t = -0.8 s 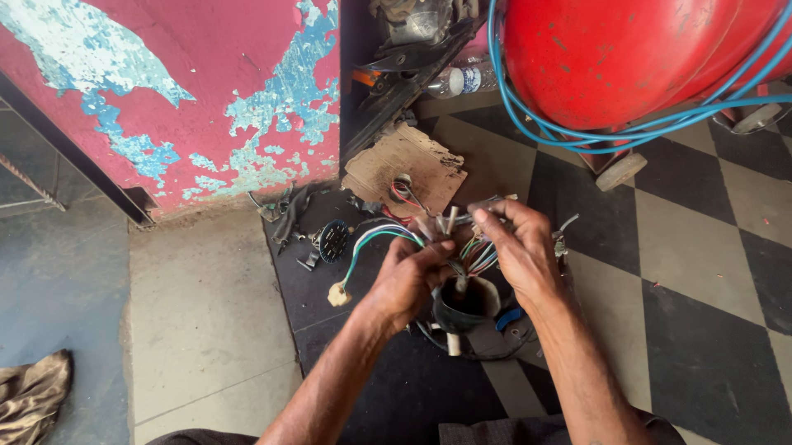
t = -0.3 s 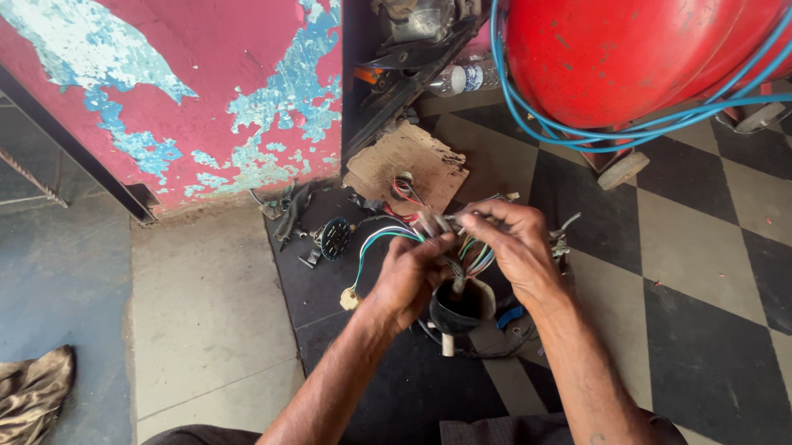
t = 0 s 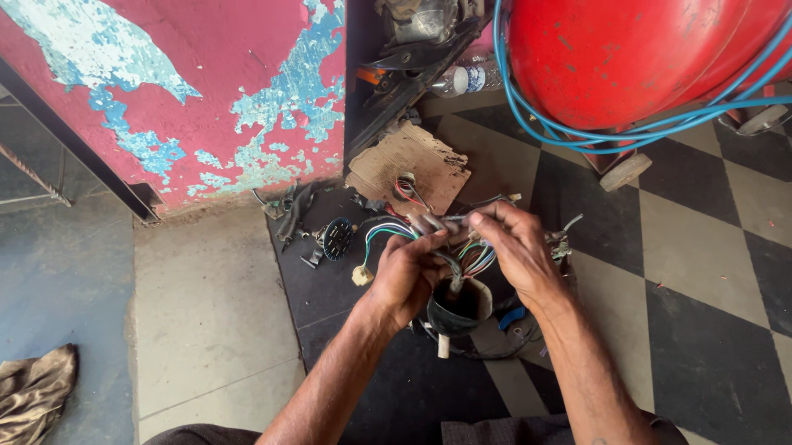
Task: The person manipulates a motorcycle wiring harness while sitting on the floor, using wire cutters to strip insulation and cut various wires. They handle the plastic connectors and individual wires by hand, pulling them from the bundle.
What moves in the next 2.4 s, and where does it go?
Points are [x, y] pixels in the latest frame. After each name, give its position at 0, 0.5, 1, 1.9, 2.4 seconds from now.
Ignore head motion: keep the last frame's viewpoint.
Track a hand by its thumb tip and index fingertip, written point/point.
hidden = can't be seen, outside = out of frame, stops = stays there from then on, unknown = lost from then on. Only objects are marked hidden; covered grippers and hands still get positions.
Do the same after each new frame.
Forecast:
left hand: [438, 231]/[455, 228] [460, 249]/[468, 251] [455, 247]/[451, 236] [460, 251]/[437, 260] [437, 246]/[440, 248]
right hand: [475, 216]/[466, 223] [458, 234]/[453, 231] [468, 255]/[469, 249] [469, 226]/[474, 227] [469, 225]/[466, 224]

